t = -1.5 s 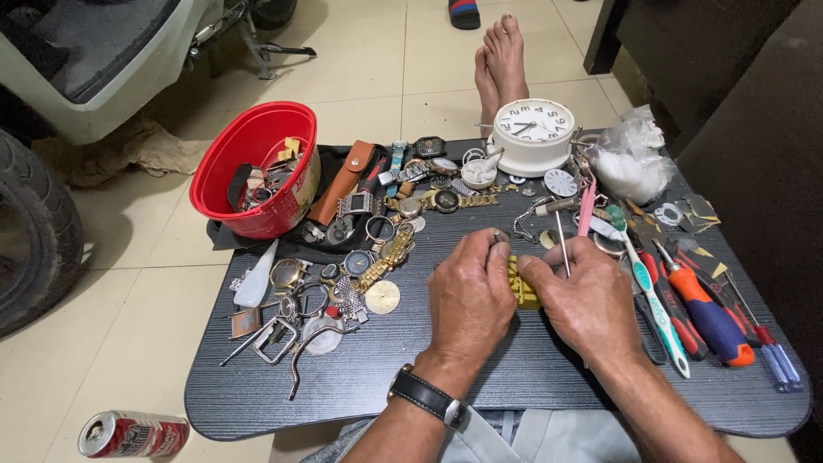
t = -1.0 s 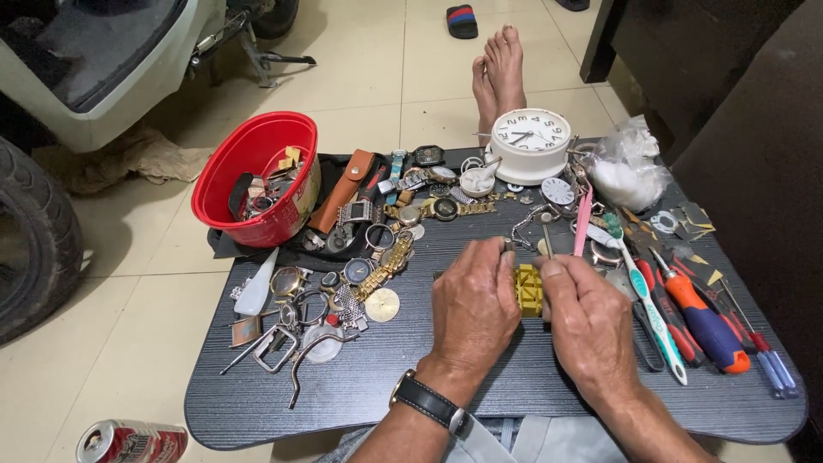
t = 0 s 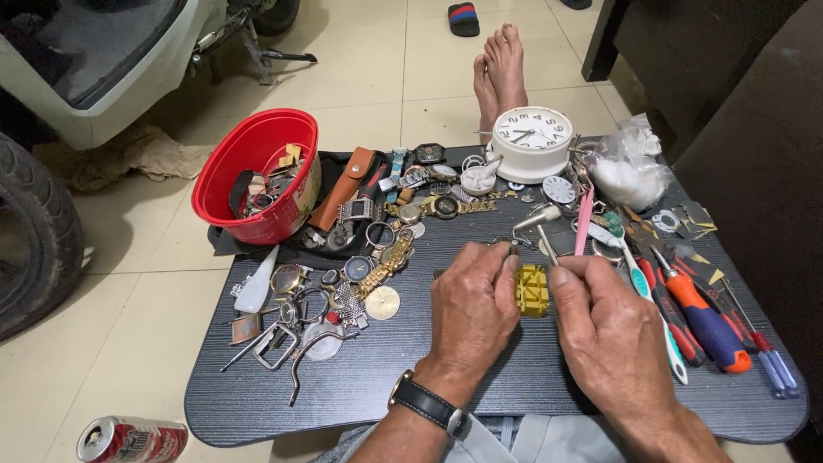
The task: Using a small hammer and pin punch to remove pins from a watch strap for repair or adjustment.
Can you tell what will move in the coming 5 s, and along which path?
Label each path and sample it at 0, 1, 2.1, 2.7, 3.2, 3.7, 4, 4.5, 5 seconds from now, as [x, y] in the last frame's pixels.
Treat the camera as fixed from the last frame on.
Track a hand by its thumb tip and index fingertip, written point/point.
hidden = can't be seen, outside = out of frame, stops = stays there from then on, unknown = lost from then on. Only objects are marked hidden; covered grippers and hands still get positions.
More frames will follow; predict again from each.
small metal hammer: [548, 247] [560, 237] [552, 235] [559, 260] [562, 256] [515, 245] [507, 242] [505, 244] [520, 232]
metal pin punch: [512, 247] [513, 252] [515, 251] [504, 246] [478, 236] [475, 235] [467, 234] [451, 235] [446, 239]
yellow watch band holder block: [532, 291] [532, 291] [532, 291] [527, 290] [506, 293] stops
black link-strap watch: [438, 274] [438, 276] [439, 273] [470, 265] [495, 259] [493, 259] [487, 256] [480, 260] [480, 252]
left hand: [508, 263]/[512, 251] [511, 265]/[512, 252] [513, 267]/[517, 255] [506, 260]/[506, 251] [488, 250]/[492, 251] [478, 244]/[488, 244] [470, 241]/[483, 247] [459, 238]/[469, 241] [452, 245]/[450, 223]
right hand: [559, 280]/[554, 278] [570, 263]/[569, 278] [562, 262]/[566, 291] [549, 282]/[557, 283] [547, 277]/[548, 284] [502, 264]/[505, 258] [495, 267]/[492, 265] [495, 261]/[495, 262] [512, 254]/[505, 256]

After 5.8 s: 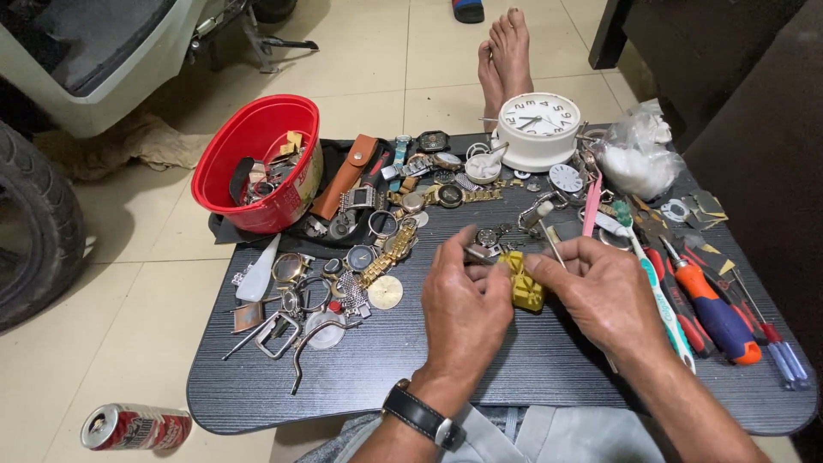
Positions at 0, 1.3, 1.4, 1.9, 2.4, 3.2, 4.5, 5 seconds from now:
small metal hammer: [552, 246] [560, 242] [561, 253] [551, 250] [561, 240] [552, 235] [537, 229] [541, 237]
metal pin punch: [473, 253] hidden hidden [433, 211] hidden hidden hidden hidden
black link-strap watch: [487, 240] [482, 223] [473, 215] [446, 201] [498, 243] [511, 243] [493, 239] [496, 237]
left hand: [498, 269]/[468, 229] [481, 233]/[475, 223] [474, 223]/[468, 216] [452, 202]/[446, 192] [495, 249]/[508, 236] [496, 244]/[514, 235] stops
right hand: [530, 267]/[540, 276] [542, 267]/[546, 265] [539, 277]/[549, 276] [535, 276]/[547, 266] [546, 263]/[557, 253] [539, 259]/[548, 258] [531, 251]/[544, 250] [522, 251]/[543, 251]

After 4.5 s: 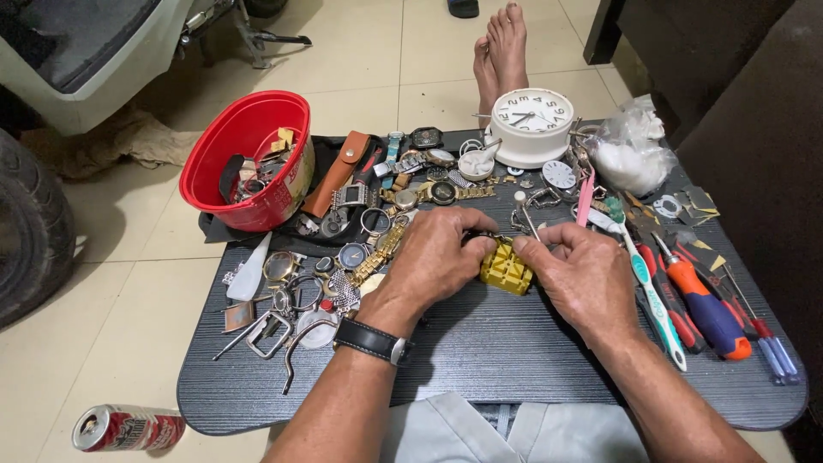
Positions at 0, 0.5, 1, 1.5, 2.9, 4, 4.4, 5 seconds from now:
small metal hammer: [531, 225] [534, 233] [529, 231] [518, 233] stops
black link-strap watch: [486, 235] [490, 234] [494, 239] [499, 247] stops
left hand: [481, 244]/[495, 230] [483, 240]/[501, 233] [484, 248]/[501, 239] [481, 252]/[501, 242] [473, 248]/[495, 222] [476, 228]/[480, 227] [481, 231]/[484, 227] [481, 232]/[486, 228]
right hand: [525, 247]/[538, 247] [515, 247]/[537, 247] [519, 247]/[532, 246] [517, 258]/[523, 252] stops

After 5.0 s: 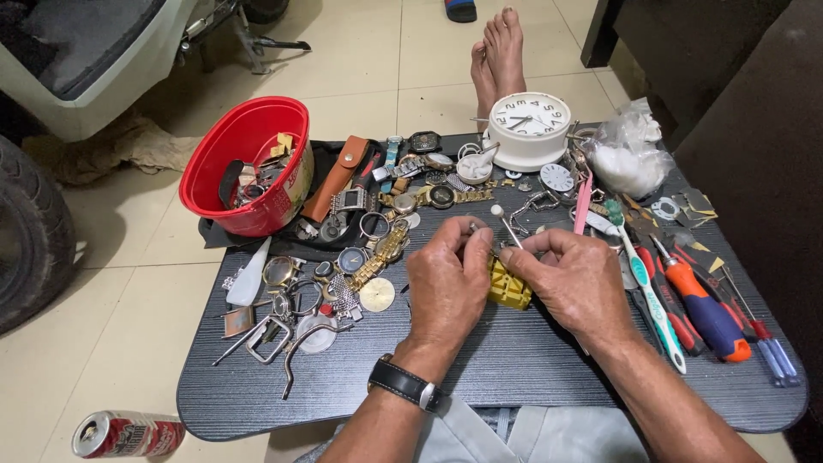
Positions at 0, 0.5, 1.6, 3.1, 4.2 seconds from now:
small metal hammer: [512, 234] [513, 235] [545, 236] [546, 219] [560, 200]
metal pin punch: [473, 229] [491, 228] [503, 231] stops
black link-strap watch: [495, 252] [414, 301] [415, 296] [414, 292] [417, 288]
left hand: [480, 234]/[485, 230] [495, 231]/[497, 227] [505, 247]/[504, 237] stops
right hand: [510, 261]/[520, 254] [508, 258]/[522, 252] [553, 265]/[547, 264] [560, 249]/[558, 233] [572, 233]/[565, 212]

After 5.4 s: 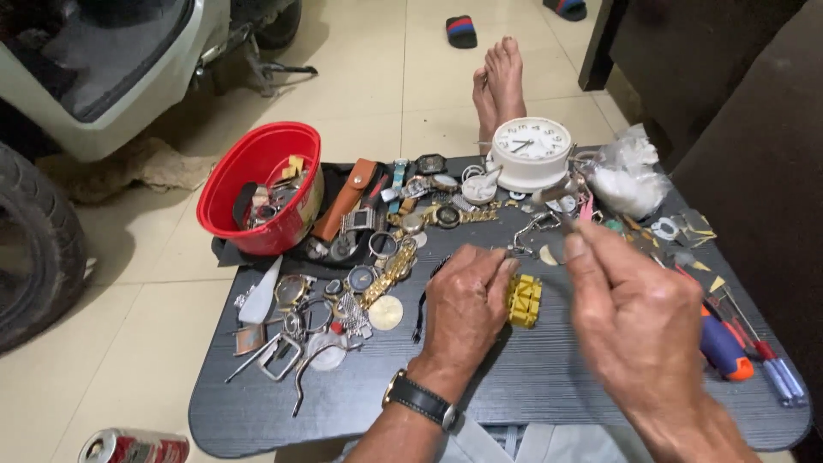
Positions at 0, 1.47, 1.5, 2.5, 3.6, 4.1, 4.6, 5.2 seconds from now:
small metal hammer: [566, 219] [551, 272] [550, 272] [551, 271] [545, 256] [541, 251] [554, 241] [547, 275]
metal pin punch: [509, 253] [465, 253] [465, 253] [473, 251] [490, 256] [502, 256] [507, 260] [478, 248]
black link-strap watch: [422, 306] [453, 273] [452, 273] [410, 331] [412, 317] [417, 306] [421, 300] [409, 317]
left hand: [510, 266]/[509, 260] [474, 259]/[478, 255] [475, 260]/[479, 256] [481, 255]/[487, 255] [489, 261]/[495, 258] [504, 272]/[504, 266] [506, 276]/[507, 270] [482, 255]/[491, 261]
right hand: [573, 249]/[567, 225] [531, 287]/[540, 288] [529, 288]/[539, 289] [529, 288]/[539, 289] [548, 280]/[537, 284] [551, 276]/[540, 285] [567, 269]/[564, 256] [536, 299]/[543, 287]

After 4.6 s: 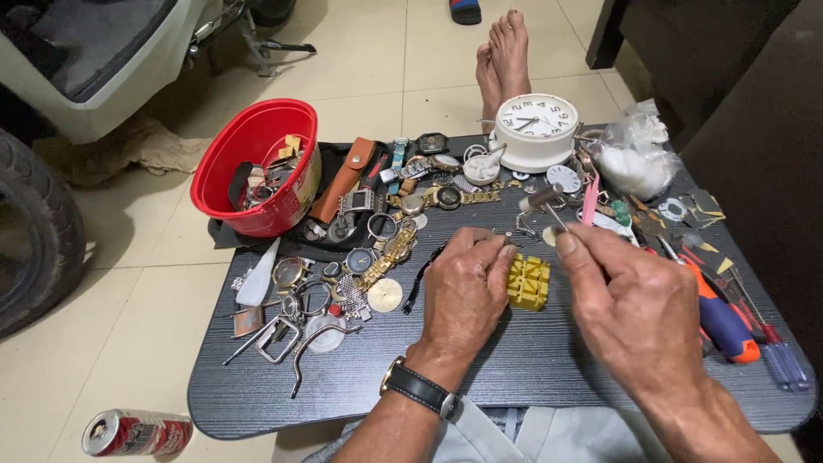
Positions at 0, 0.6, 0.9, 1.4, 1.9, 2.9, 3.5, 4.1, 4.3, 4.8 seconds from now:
small metal hammer: [557, 217] [549, 254] [560, 228] [513, 218] [531, 212] [541, 214] [538, 237] [529, 246] stops
metal pin punch: [508, 239] [479, 226] [456, 219] [456, 212] [447, 214] [476, 212] [478, 225] stops
black link-strap watch: [419, 280] [407, 297] [483, 254] [486, 241] [492, 238] [498, 242] stops
left hand: [507, 255]/[508, 249] [483, 233]/[491, 240] [467, 224]/[478, 236] [469, 218]/[480, 229] [456, 226]/[433, 183] [500, 244]/[504, 228] [497, 254]/[505, 240] [488, 259]/[504, 238] stops
right hand: [570, 247]/[567, 234] [538, 279]/[545, 267] [535, 255]/[540, 253] [495, 250]/[496, 235] [515, 230]/[507, 235] [522, 235]/[519, 233] [524, 257]/[528, 251] [528, 269]/[521, 256] [523, 270]/[520, 255] [524, 266]/[519, 249]

